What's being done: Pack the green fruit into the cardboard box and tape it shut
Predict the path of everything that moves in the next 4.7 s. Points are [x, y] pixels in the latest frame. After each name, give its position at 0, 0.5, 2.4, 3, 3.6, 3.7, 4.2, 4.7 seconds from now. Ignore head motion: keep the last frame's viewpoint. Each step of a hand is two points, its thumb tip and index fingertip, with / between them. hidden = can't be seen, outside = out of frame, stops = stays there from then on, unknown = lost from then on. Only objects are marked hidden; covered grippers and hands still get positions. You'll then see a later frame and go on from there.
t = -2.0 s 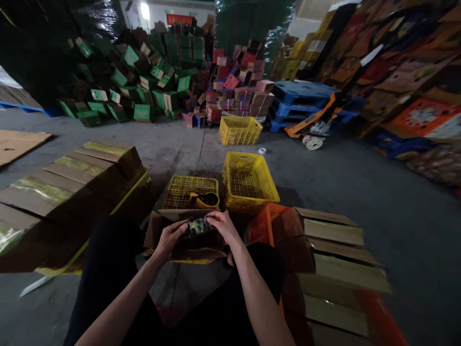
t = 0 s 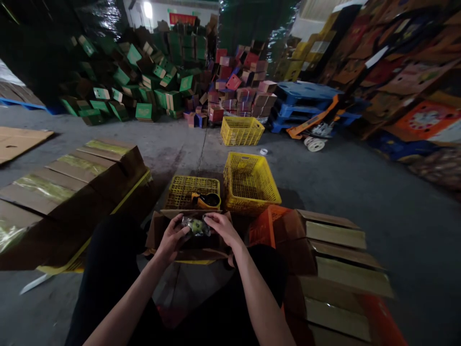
left hand: [189, 226]/[183, 214] [186, 222]/[187, 224] unknown
right hand: [205, 217]/[204, 215] [206, 219]/[208, 219] [203, 240]/[203, 227] [210, 218]/[205, 219] [206, 225]/[207, 221] [207, 225]/[208, 221] [205, 226]/[204, 216] [209, 231]/[204, 214]

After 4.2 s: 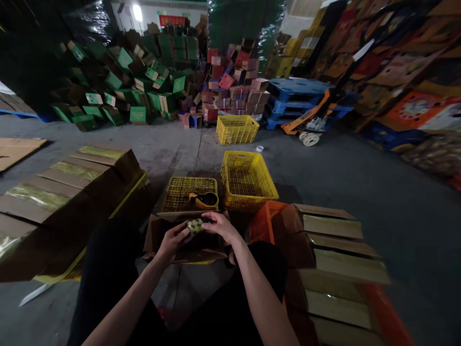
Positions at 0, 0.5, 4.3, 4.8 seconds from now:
left hand: [190, 228]/[190, 221] [190, 231]/[188, 219] [179, 232]/[183, 222] [179, 232]/[184, 217]
right hand: [202, 226]/[201, 216] [207, 230]/[202, 214] [190, 238]/[188, 228] [194, 230]/[193, 215]

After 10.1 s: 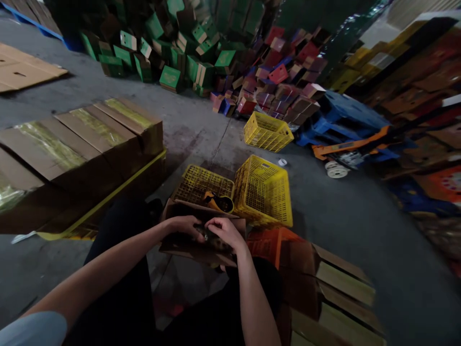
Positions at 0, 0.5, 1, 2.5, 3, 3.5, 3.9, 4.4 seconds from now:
green fruit in clear plastic wrap: [206, 234] [198, 221] [206, 221] [189, 234] [190, 233] [213, 229] [214, 223] [213, 224]
left hand: [203, 239]/[203, 233] [204, 206]/[204, 219] [207, 218]/[208, 221] [201, 216]/[202, 216] [198, 219]/[203, 216] [213, 225]/[216, 217] [211, 212]/[213, 214] [209, 208]/[209, 217]
right hand: [211, 225]/[206, 225] [198, 239]/[192, 228] [197, 239]/[193, 227] unknown

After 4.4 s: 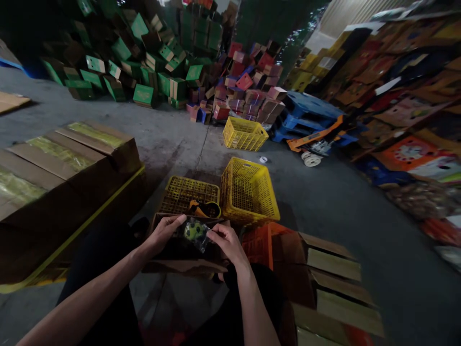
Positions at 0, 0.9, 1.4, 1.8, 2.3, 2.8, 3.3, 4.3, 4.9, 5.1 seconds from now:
green fruit in clear plastic wrap: [194, 232] [190, 250] [192, 253] [191, 254] [195, 255] [194, 247] [191, 248] [192, 255] [191, 257] [191, 252]
left hand: [186, 216]/[190, 225] [180, 239]/[183, 241] [181, 240]/[184, 246] [179, 242]/[184, 242] [182, 248]/[182, 251] [183, 248]/[184, 236] [185, 258]/[187, 232] [185, 258]/[189, 239] [185, 264]/[190, 243] [183, 254]/[185, 243]
right hand: [208, 231]/[211, 238] [204, 254]/[205, 251] [209, 255]/[210, 252] [210, 250]/[207, 245] [212, 247]/[209, 243] [205, 254]/[209, 234] [202, 254]/[201, 243] [207, 250]/[204, 247] stops

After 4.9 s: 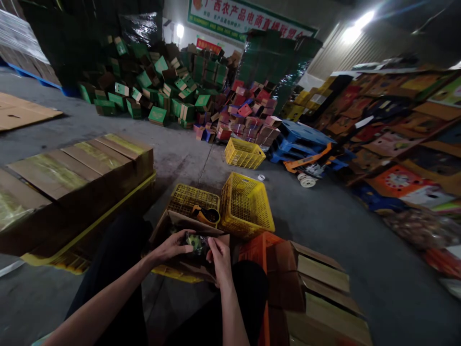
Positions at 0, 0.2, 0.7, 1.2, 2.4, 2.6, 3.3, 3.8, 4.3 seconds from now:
left hand: [192, 246]/[195, 233] [190, 239]/[191, 234] [188, 233]/[189, 233] [189, 238]/[190, 233] [188, 239]/[189, 222] [189, 247]/[194, 229] [189, 237]/[190, 241] [190, 242]/[192, 239] [189, 238]/[191, 234]
right hand: [210, 237]/[205, 241] [211, 236]/[206, 239] [204, 240]/[201, 244] [203, 242]/[201, 241] [205, 240]/[203, 235] [207, 239]/[203, 237] [209, 237]/[203, 242] [209, 238]/[204, 239] [201, 245]/[202, 235]

